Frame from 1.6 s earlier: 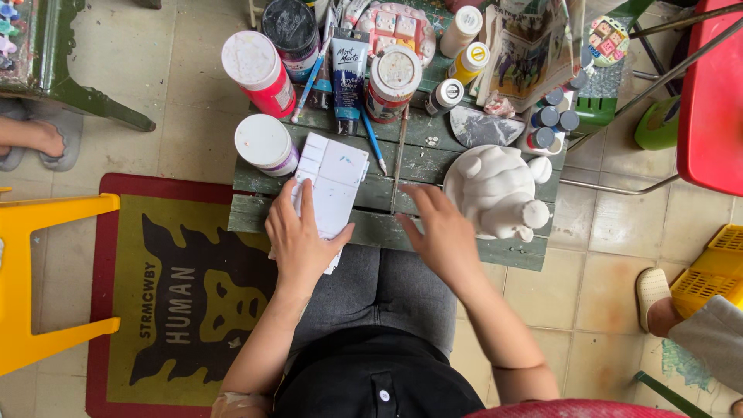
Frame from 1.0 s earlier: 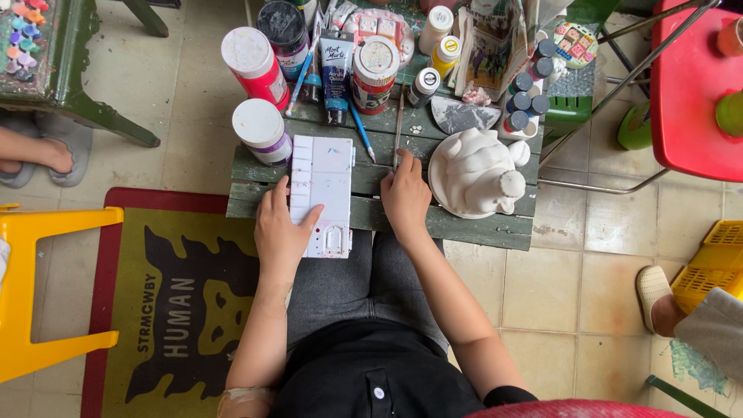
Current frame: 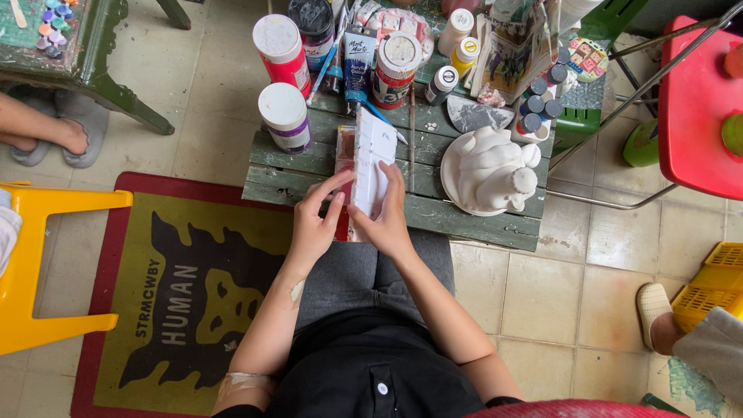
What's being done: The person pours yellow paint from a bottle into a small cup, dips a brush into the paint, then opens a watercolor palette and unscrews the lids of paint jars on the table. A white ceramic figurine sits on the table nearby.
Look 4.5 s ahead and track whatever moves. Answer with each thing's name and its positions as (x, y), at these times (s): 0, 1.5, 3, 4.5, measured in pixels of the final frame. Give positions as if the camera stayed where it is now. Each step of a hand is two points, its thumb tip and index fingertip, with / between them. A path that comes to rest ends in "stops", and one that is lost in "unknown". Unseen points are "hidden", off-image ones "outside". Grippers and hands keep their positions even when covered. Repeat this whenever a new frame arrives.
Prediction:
white folding watercolor palette: (363, 174) (353, 208) (331, 185) (331, 185)
purple paint jar with white lid: (286, 117) (286, 117) (434, 186) (479, 33)
left hand: (342, 193)/(346, 172) (286, 205)/(283, 196) (422, 205)/(427, 153) (274, 131)/(258, 119)
right hand: (352, 210)/(384, 163) (411, 254)/(407, 226) (405, 206)/(451, 150) (467, 59)/outside

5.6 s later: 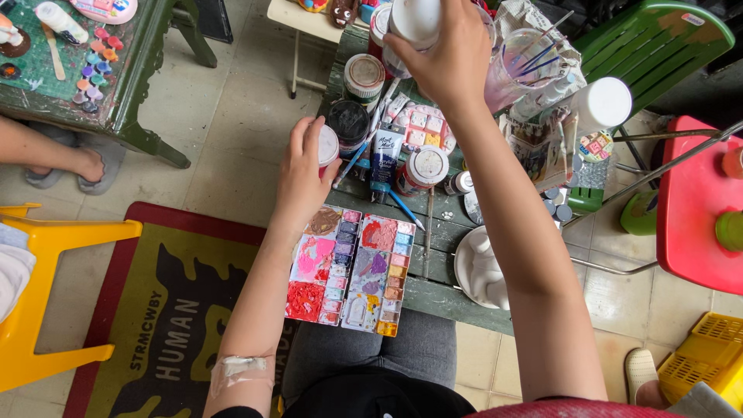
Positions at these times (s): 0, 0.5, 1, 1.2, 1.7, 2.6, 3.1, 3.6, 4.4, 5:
white folding watercolor palette: (351, 269) (351, 269) (351, 269) (351, 269) (351, 269) (347, 255) (345, 254) (342, 253) (344, 247) (359, 248)
purple paint jar with white lid: (411, 33) (363, 44) (362, 42) (362, 43) (359, 52) hidden hidden hidden hidden hidden
white ceramic figurine: (483, 268) (483, 268) (483, 268) (483, 268) (483, 268) (483, 268) (495, 272) (481, 281) (473, 280) (473, 280)
left hand: (340, 161)/(321, 121) (339, 161)/(323, 120) (343, 162)/(320, 117) (343, 160)/(319, 115) (318, 186)/(288, 145) (310, 249)/(286, 224) (285, 245)/(278, 228) (278, 242)/(274, 224) (276, 231)/(279, 217) (280, 237)/(280, 228)
right hand: (390, 40)/outside (341, 45)/outside (340, 53)/outside (350, 64)/outside (480, 200)/(505, 153) (543, 293)/(538, 265) (467, 272)/(525, 253) (448, 276)/(504, 274) (487, 319)/(520, 304) (519, 322)/(511, 316)

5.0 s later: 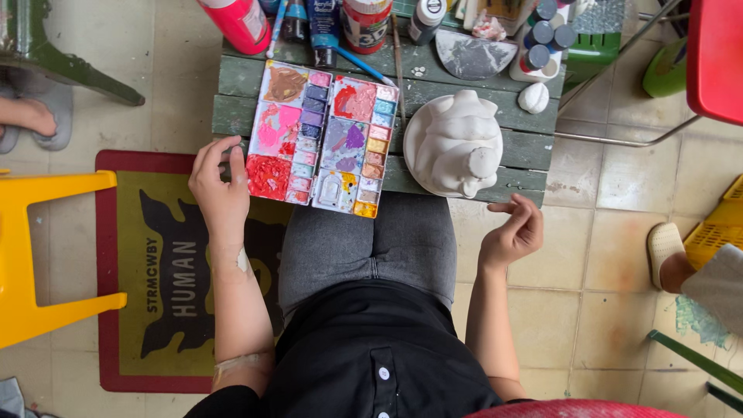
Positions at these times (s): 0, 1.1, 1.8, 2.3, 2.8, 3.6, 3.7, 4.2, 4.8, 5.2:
white folding watercolor palette: (322, 139) (301, 142) (300, 142) (303, 139) (306, 136) (320, 136) stops
left hand: (238, 149)/(235, 138) (212, 159)/(208, 154) (212, 167)/(205, 161) (232, 179)/(228, 176) (265, 165)/(262, 152) (277, 165)/(273, 163) (277, 167)/(271, 166) (283, 169)/(279, 160) (281, 167)/(276, 166) (276, 174)/(272, 170)
right hand: (523, 204)/(515, 199) (399, 101)/(399, 82) (382, 107)/(387, 77) (387, 183)/(386, 179) (388, 182)/(387, 177) (371, 202)/(370, 175) (379, 196)/(378, 167) (376, 195)/(385, 160) stops

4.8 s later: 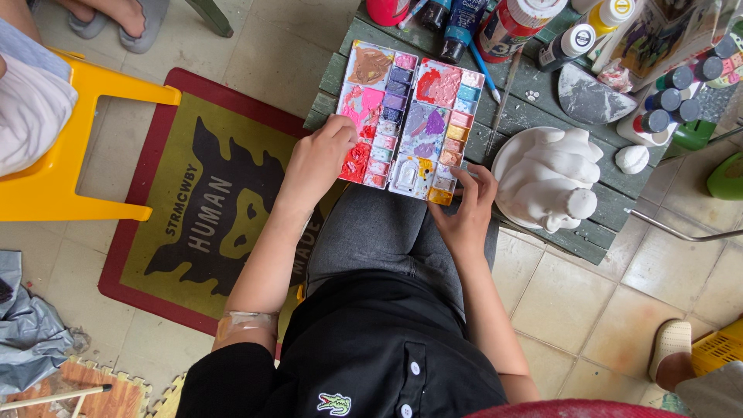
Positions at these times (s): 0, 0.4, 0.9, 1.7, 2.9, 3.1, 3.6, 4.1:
left hand: (354, 142)/(350, 140) (348, 147)/(344, 142) (335, 131)/(342, 114) (348, 128)/(345, 117) (347, 135)/(348, 127) (348, 133)/(348, 126) (346, 130)/(346, 123) (345, 128)/(344, 122)
right hand: (430, 198)/(457, 169) (430, 198)/(458, 168) (379, 164)/(384, 144) (366, 145)/(365, 143) (375, 150)/(372, 143) (374, 148)/(373, 140) (369, 149)/(373, 147) (393, 160)/(373, 148)

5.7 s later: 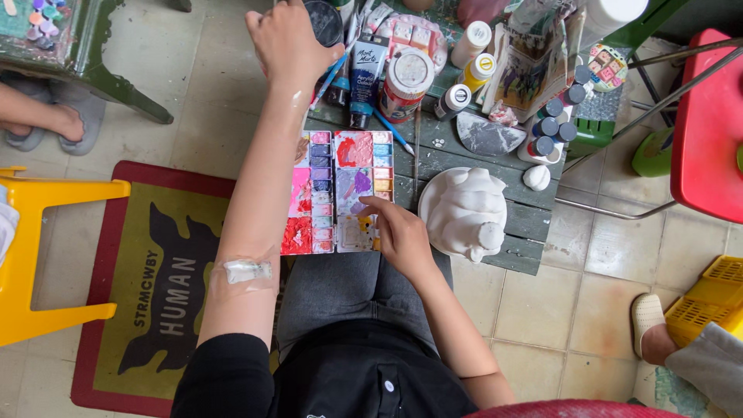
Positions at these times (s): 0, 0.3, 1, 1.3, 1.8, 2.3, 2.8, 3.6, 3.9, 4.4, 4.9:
purple paint jar with white lid: hidden hidden hidden hidden outside outside (201, 149) (279, 154) (225, 144) (215, 184) (208, 181)
bright red paint jar with white lid: (295, 86) (295, 86) (295, 86) (288, 66) (301, 61) stops
paint jar with black lid: (319, 26) (269, 26) hidden hidden hidden hidden (258, 233) stops
left hand: (345, 44)/(301, 3) (278, 40)/(229, 8) (241, 89)/(188, 51) (306, 83)/(267, 20) (328, 35)/outside outside (226, 148)/(171, 124) (303, 157)/(263, 125) (250, 147)/(197, 125) (235, 186)/(194, 168) (230, 182)/(179, 163)
right hand: (380, 218)/(364, 198) (378, 218)/(362, 199) (361, 218)/(353, 204) (362, 219)/(356, 207) (358, 216)/(351, 204) (362, 221)/(355, 205) (347, 233)/(339, 220) (374, 214)/(360, 201) (357, 216)/(350, 202) (341, 227)/(335, 213) (336, 191)/(343, 162)

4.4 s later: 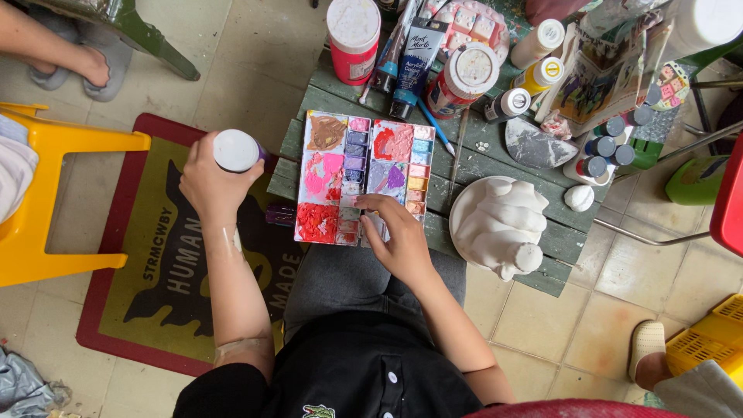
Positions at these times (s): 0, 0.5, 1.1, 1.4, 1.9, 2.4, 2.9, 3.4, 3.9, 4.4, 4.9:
purple paint jar with white lid: (239, 154) (235, 154) (286, 90) (323, 64) (333, 56) (333, 49) (334, 41) (333, 37) (342, 48) stops
bright red paint jar with white lid: (354, 39) (354, 39) (356, 20) (369, 6) (369, 17) (369, 9) (370, 1) (375, 1) (375, 9) (374, 26) (374, 26)
left hand: (259, 160)/(220, 135) (257, 157)/(208, 131) (310, 105)/(270, 64) (344, 84)/(315, 34) (355, 82)/(329, 29) (349, 87)/(339, 19) (354, 80)/(341, 1) (347, 75)/outside (342, 86)/(342, 2) (328, 114)/(293, 37) (310, 196)/(308, 185)
right hand: (365, 220)/(361, 204) (365, 182)/(376, 152) (338, 42)/outside (351, 32)/outside (360, 69)/outside (366, 34)/outside (368, 17)/outside (361, 14)/(390, 9) (394, 31)/(399, 8) (382, 182)/(382, 175) (416, 244)/(414, 231)

